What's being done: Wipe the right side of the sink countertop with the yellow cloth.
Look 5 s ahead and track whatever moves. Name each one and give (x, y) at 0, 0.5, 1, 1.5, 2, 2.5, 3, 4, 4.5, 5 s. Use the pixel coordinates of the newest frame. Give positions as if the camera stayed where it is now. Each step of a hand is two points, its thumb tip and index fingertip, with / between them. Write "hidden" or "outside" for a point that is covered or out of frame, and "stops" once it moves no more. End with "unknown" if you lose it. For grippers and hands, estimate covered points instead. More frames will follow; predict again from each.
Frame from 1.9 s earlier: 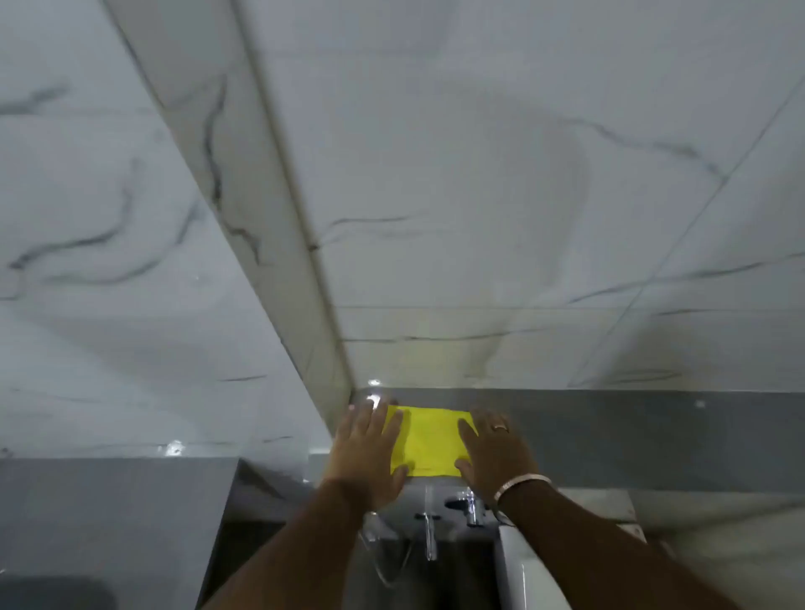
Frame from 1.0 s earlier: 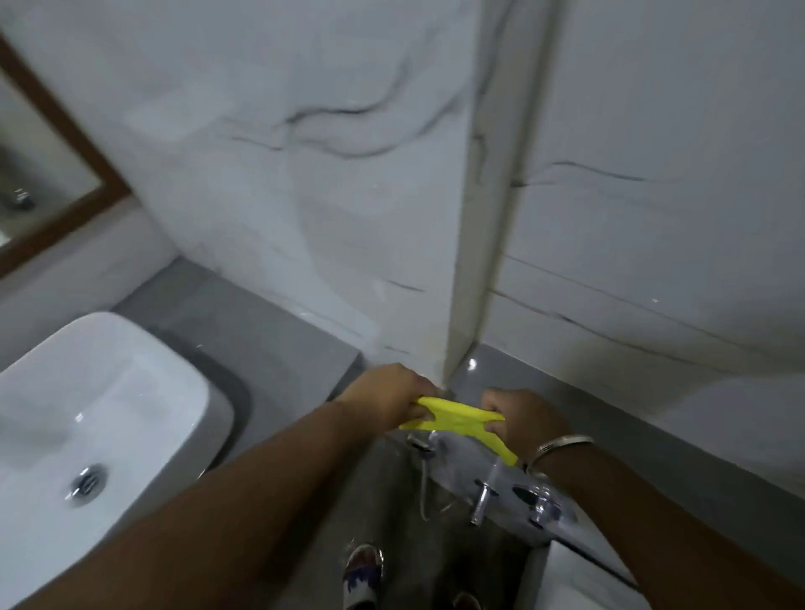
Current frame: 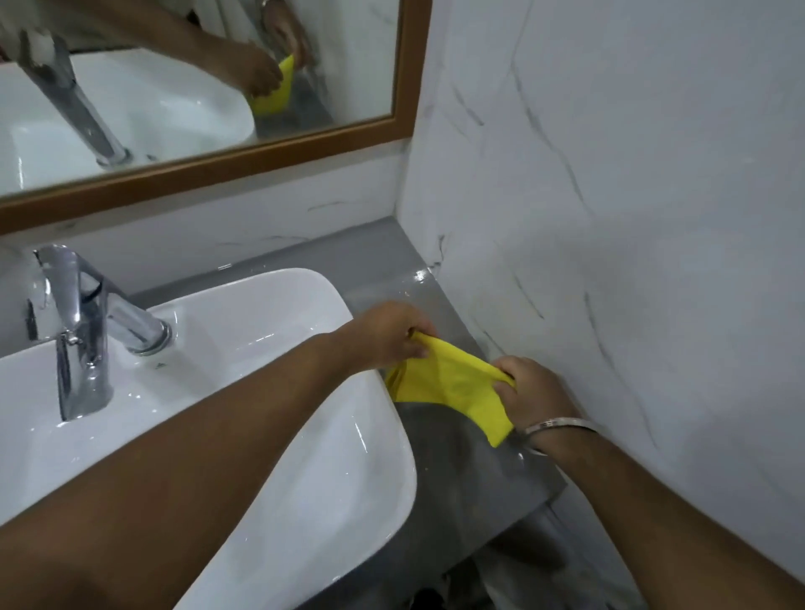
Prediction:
yellow cloth: (450, 380) (441, 367) (434, 327) (439, 347) (450, 374) (445, 446) (465, 486) (500, 455) (469, 471) (448, 348)
left hand: (423, 352)/(432, 337) (403, 378)/(383, 308) (404, 405)/(374, 304) (405, 404)/(377, 304) (408, 402)/(378, 305) (407, 400)/(379, 307) (422, 542)/(450, 443) (416, 521)/(451, 447) (413, 529)/(383, 425) (385, 531)/(309, 449)
right hand: (494, 387)/(490, 376) (448, 389)/(446, 357) (411, 314)/(419, 291) (428, 340)/(423, 320) (421, 378)/(428, 350) (407, 451)/(410, 411) (445, 491)/(437, 448) (468, 453)/(479, 420) (450, 494)/(436, 451) (420, 341)/(426, 314)

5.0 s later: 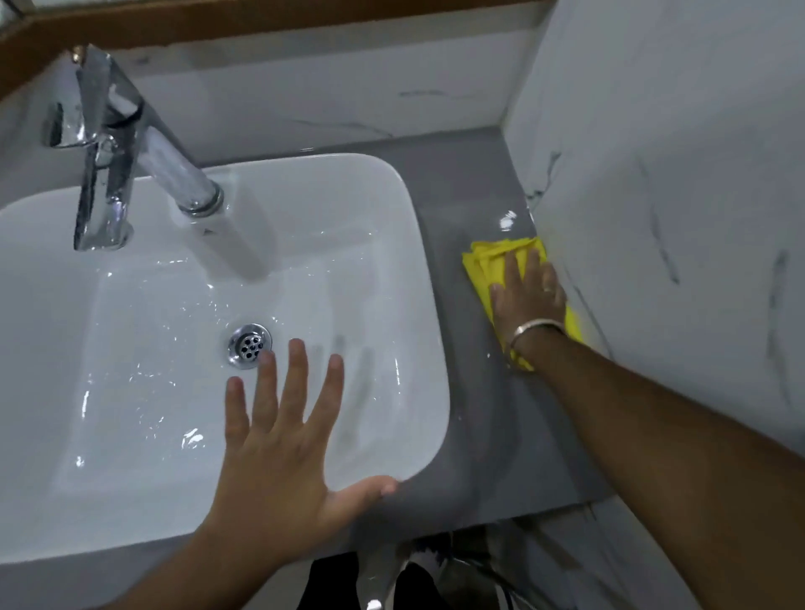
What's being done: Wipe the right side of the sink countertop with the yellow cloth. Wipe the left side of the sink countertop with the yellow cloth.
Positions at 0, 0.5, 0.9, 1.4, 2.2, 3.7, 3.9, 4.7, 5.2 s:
yellow cloth: (522, 299) (494, 302) (489, 443) (471, 473) (212, 552) outside outside (1, 588) outside
left hand: (395, 474)/(335, 361) (384, 460)/(334, 355) (380, 461)/(340, 362) (351, 459)/(316, 368) (47, 501)/(18, 402) (47, 493)/(26, 400) (46, 493)/(24, 398) (54, 577)/(47, 534) outside
right hand: (491, 283)/(507, 254) (468, 301)/(463, 264) (469, 468)/(447, 425) (439, 473)/(462, 426) (181, 544)/(224, 480) (115, 511)/(193, 391) (145, 502)/(216, 399) (98, 504)/(154, 415) outside

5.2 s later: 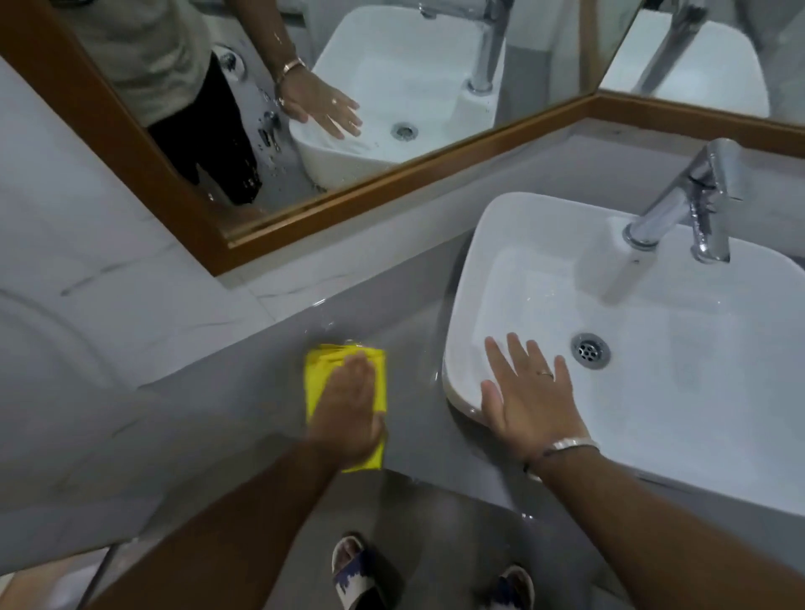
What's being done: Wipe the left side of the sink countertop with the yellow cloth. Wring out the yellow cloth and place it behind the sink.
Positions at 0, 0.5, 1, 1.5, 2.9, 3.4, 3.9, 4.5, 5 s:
yellow cloth: (346, 402) (415, 339) (388, 363) (259, 393) (337, 419) (418, 461) (422, 437) (382, 452) (367, 421)
left hand: (387, 420)/(380, 377) (432, 348)/(431, 311) (398, 370)/(383, 339) (279, 397)/(275, 361) (365, 430)/(359, 387) (423, 494)/(438, 446) (432, 463)/(444, 423) (409, 459)/(392, 419) (379, 412)/(348, 374)
right hand: (490, 384)/(493, 341) (493, 388)/(491, 354) (494, 388)/(489, 356) (490, 388)/(489, 361) (495, 387)/(491, 357) (496, 388)/(493, 356) (496, 388)/(493, 356) (495, 388)/(491, 353) (458, 419)/(449, 375)

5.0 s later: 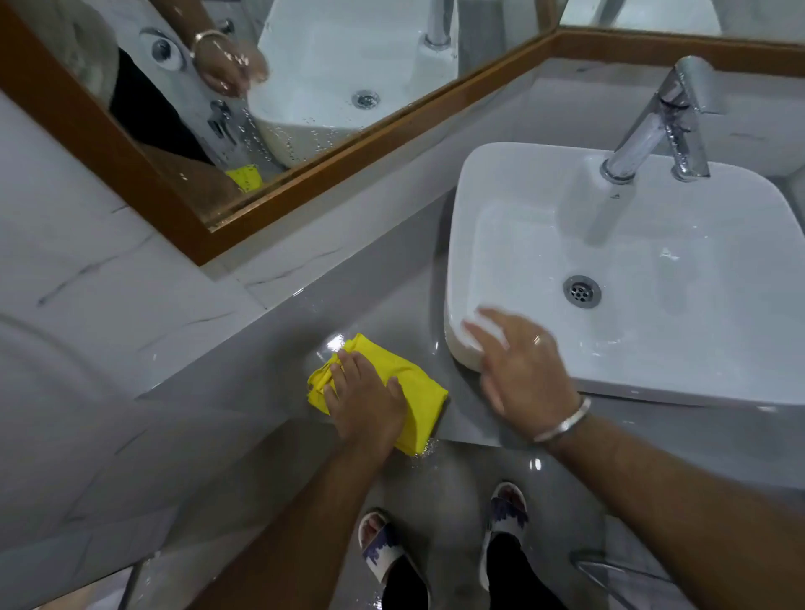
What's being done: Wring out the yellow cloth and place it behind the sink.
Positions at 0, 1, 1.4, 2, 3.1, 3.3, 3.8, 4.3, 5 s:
yellow cloth: (380, 392) (541, 297) (701, 301) (651, 284) (694, 271) (675, 261) (689, 253) outside outside
left hand: (390, 381)/(353, 350) (503, 280)/(529, 245) (653, 286)/(646, 266) (694, 294)/(682, 290) (661, 312)/(637, 252) (698, 258)/(635, 247) (677, 228)/(675, 212) outside outside
right hand: (473, 369)/(457, 329) (539, 344)/(532, 332) (725, 341)/(743, 342) (664, 258)/(654, 255) (727, 267)/(712, 246) (703, 243)/(712, 227) (766, 249)/(769, 240) outside outside

